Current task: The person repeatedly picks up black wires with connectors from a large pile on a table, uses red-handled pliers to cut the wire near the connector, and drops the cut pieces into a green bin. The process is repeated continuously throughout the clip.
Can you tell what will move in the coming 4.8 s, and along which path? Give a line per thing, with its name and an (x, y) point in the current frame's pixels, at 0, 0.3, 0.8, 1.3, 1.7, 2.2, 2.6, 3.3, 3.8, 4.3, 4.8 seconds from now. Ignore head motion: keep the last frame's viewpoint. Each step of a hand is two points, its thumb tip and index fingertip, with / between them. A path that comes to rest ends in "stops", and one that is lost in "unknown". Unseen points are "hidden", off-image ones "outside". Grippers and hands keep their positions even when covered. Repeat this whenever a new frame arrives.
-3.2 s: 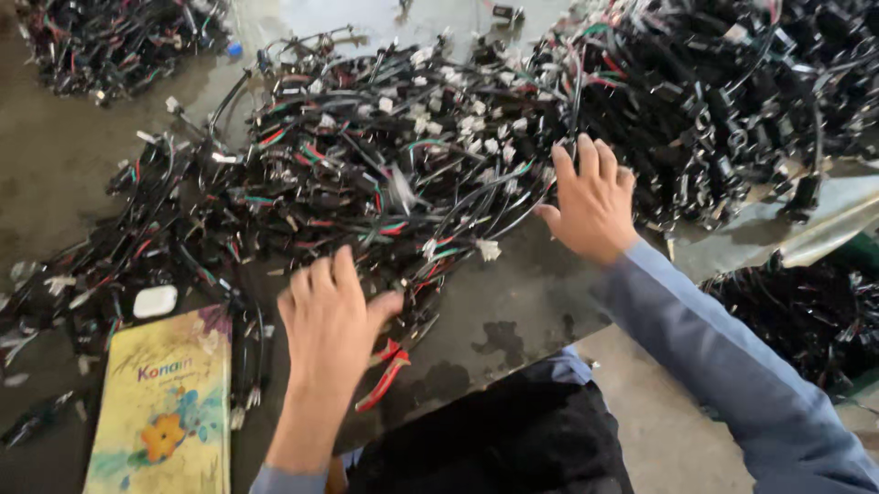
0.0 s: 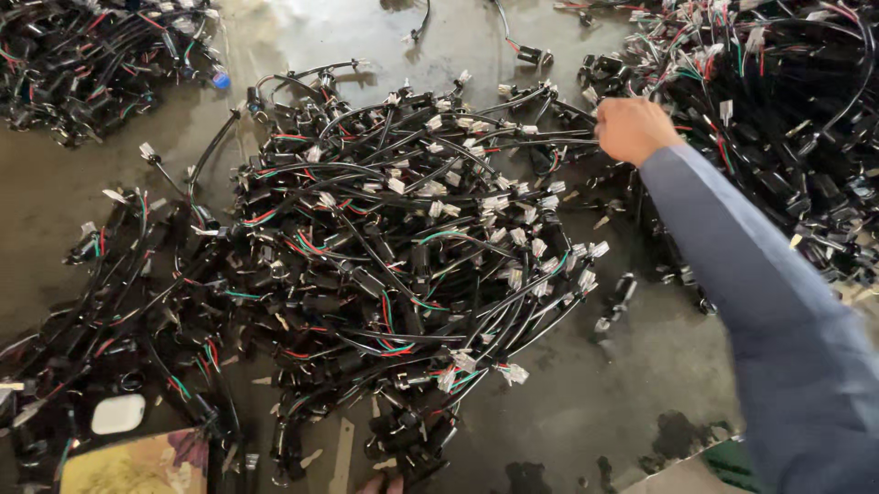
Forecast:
bunch of black wired key switches: hidden hidden hidden hidden hidden hidden hidden hidden hidden (430, 345) (462, 322)
black wired key switch with white connector: hidden (614, 132) (660, 217) (463, 322) hidden hidden hidden hidden hidden hidden hidden
right hand: (602, 142)/(613, 132) (616, 158)/(622, 148) (681, 191)/(666, 211) (430, 402)/(414, 392) (398, 334)/(380, 302) (341, 319)/(314, 325) (358, 328)/(360, 319) (433, 247)/(450, 231) (414, 283)/(423, 265) (424, 260)/(434, 251) (511, 314)/(493, 298)

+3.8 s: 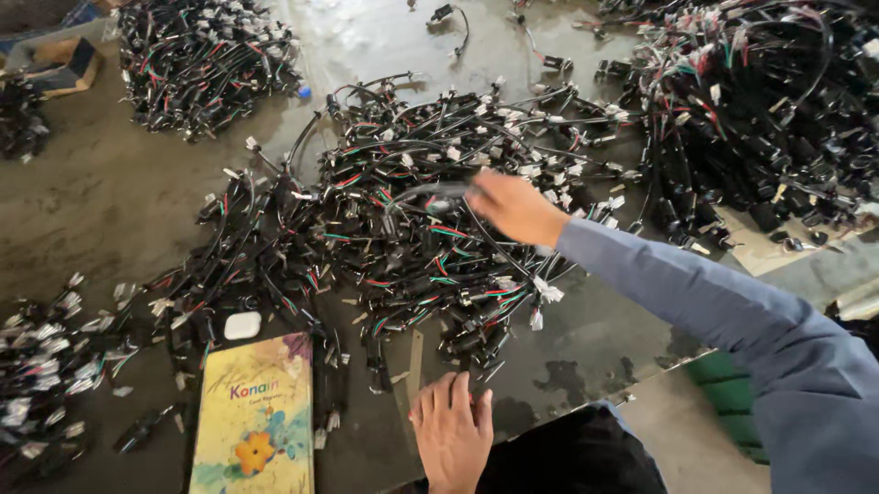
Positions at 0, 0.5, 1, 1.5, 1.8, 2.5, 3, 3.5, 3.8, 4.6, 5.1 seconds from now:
red-handled pliers: hidden hidden (468, 396) (468, 396) (468, 396) (468, 396) (468, 396) (468, 396) (470, 364) (501, 383) (501, 383)
bunch of black wired key switches: hidden (488, 271) (512, 260) (527, 262) (535, 268) (583, 194) (502, 130) (518, 293) (514, 276) stops
left hand: (486, 393)/(462, 373) (484, 390)/(462, 373) (480, 389)/(459, 372) (482, 388)/(460, 367) (482, 387)/(461, 367) (480, 385)/(458, 368) (475, 384)/(454, 367) (471, 426)/(466, 387) (464, 374)/(464, 352) (481, 365)/(458, 333) (532, 403)/(503, 370)
right hand: (477, 219)/(482, 208) (484, 201)/(490, 198) (551, 253)/(535, 242) (561, 278)/(525, 245) (566, 268)/(546, 240) (610, 137)/(602, 134) (616, 124)/(611, 112) (552, 364)/(531, 316) (525, 319)/(488, 285) (651, 297)/(660, 277) (553, 449)/(529, 412)

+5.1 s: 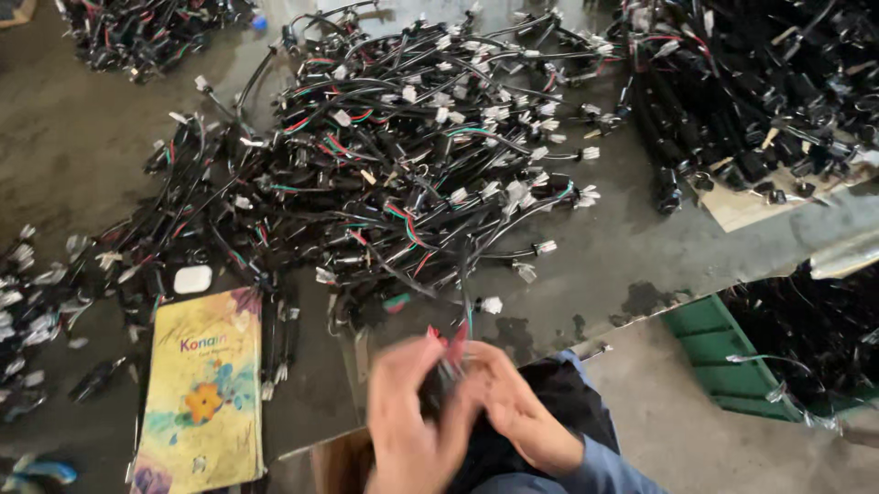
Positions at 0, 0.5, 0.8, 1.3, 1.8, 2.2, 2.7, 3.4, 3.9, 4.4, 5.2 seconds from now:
black wired key switch with white connector: (456, 360) (497, 402) (501, 408) (435, 407) (412, 435) (406, 421) (420, 417) (446, 418) (432, 415) (429, 411) (418, 458)
left hand: (453, 370)/(422, 338) (484, 435)/(499, 431) (491, 434)/(495, 422) (437, 426)/(457, 435) (414, 446)/(442, 448) (414, 433)/(440, 439) (433, 426)/(453, 432) (487, 442)/(477, 423) (489, 449)/(475, 432) (495, 460)/(477, 437) (506, 462)/(498, 443)
right hand: (482, 411)/(465, 375) (506, 412)/(486, 377) (509, 377)/(495, 391) (477, 475)/(471, 452) (486, 458)/(483, 432) (491, 455)/(485, 435) (496, 465)/(493, 435) (508, 463)/(501, 432) (506, 471)/(495, 459) (511, 477)/(502, 482) (511, 474)/(511, 453)

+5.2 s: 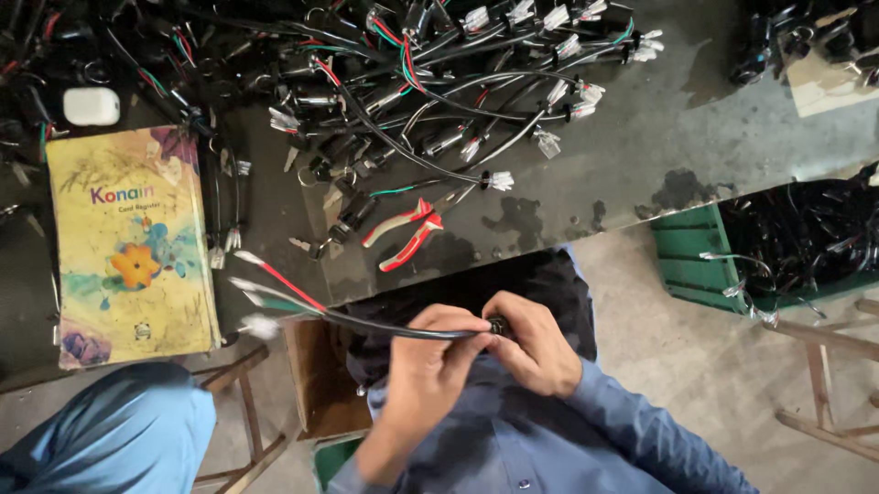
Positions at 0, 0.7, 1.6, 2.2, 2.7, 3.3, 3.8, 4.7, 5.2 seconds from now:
red-handled pliers: (418, 226) (418, 226) (477, 358) (467, 337) (471, 339) (482, 350) (453, 298) (412, 215) (412, 215)
black wired key switch with white connector: (385, 328) (398, 305) (441, 257) (425, 265) (422, 265) (403, 335) (704, 180) hidden hidden
black wired key switch with white connector: hidden hidden hidden hidden hidden hidden hidden (536, 307) (441, 285)
left hand: (486, 339)/(481, 321) (484, 357)/(492, 338) (490, 371)/(477, 352) (468, 350)/(455, 336) (478, 347)/(467, 325) (485, 351)/(485, 325) (460, 313)/(441, 295) (499, 334)/(499, 319) (432, 319)/(452, 330)
right hand: (488, 347)/(489, 324) (498, 354)/(497, 343) (509, 341)/(497, 311) (491, 327)/(486, 297) (500, 321)/(502, 283) (512, 377)/(503, 345) (685, 211)/(705, 193) (526, 311)/(504, 311) (478, 355)/(473, 325)

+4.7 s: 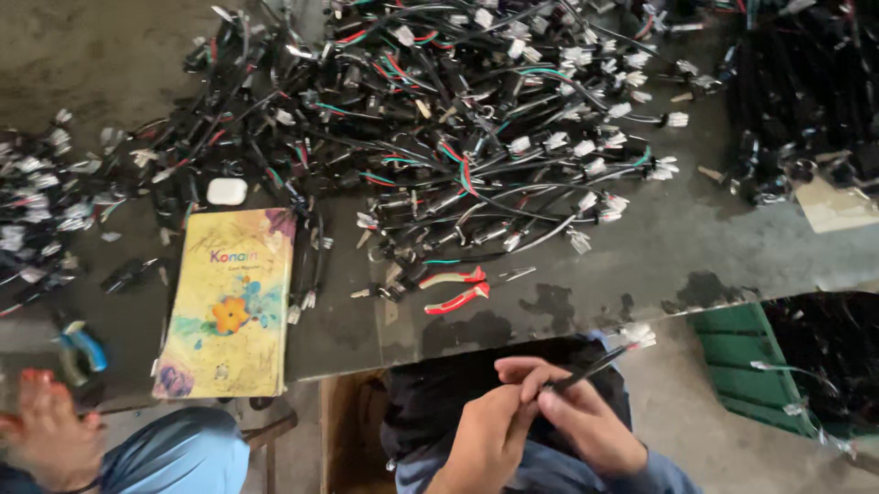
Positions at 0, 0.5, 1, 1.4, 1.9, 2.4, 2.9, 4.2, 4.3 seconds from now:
red-handled pliers: (470, 285) (470, 285) (470, 285) (470, 285) (470, 285) (470, 285) (470, 285) (512, 395) (510, 398)
black wired key switch with white connector: (570, 377) (487, 350) (452, 340) (463, 327) (450, 355) (449, 347) (462, 361) (487, 317) (482, 319)
left hand: (535, 401)/(536, 388) (476, 378)/(493, 393) (481, 368)/(477, 347) (501, 381)/(487, 357) (517, 401)/(513, 379) (510, 390)/(515, 376) (532, 411)/(527, 376) (514, 407)/(499, 395) (516, 408)/(501, 394)
right hand: (560, 376)/(540, 378) (515, 417)/(512, 391) (518, 398)/(514, 372) (511, 400)/(513, 366) (517, 404)/(519, 379) (517, 401)/(526, 383) (539, 406)/(527, 404) (539, 386)/(535, 362) (536, 387)/(533, 361)

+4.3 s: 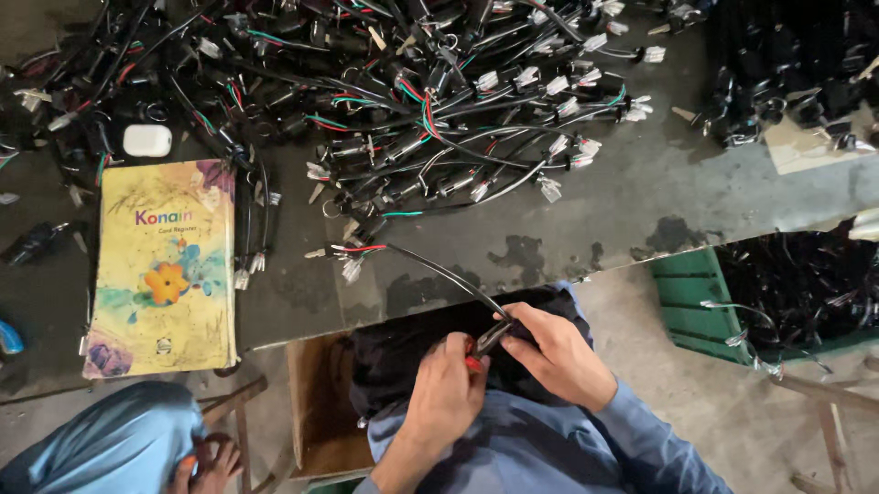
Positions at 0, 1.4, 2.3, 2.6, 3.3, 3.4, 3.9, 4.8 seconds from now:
red-handled pliers: (479, 353) (472, 357) (452, 228) stops
black wired key switch with white connector: (448, 274) (479, 286) hidden hidden hidden hidden hidden hidden
black wired key switch with white connector: hidden hidden (536, 264) (523, 323) (384, 305) (403, 301) (383, 295) (428, 270)
left hand: (486, 362)/(469, 349) (477, 359)/(463, 343) (495, 292)/(503, 289) (507, 344)/(508, 338) (403, 324)/(435, 336) (400, 314)/(430, 328) (382, 297)/(413, 317) (470, 330)/(458, 301)
right hand: (506, 341)/(502, 314) (558, 316)/(561, 298) (589, 281)/(569, 260) (548, 289)/(533, 289) (476, 352)/(489, 322) (475, 353)/(491, 320) (477, 357)/(484, 332) (487, 343)/(477, 326)

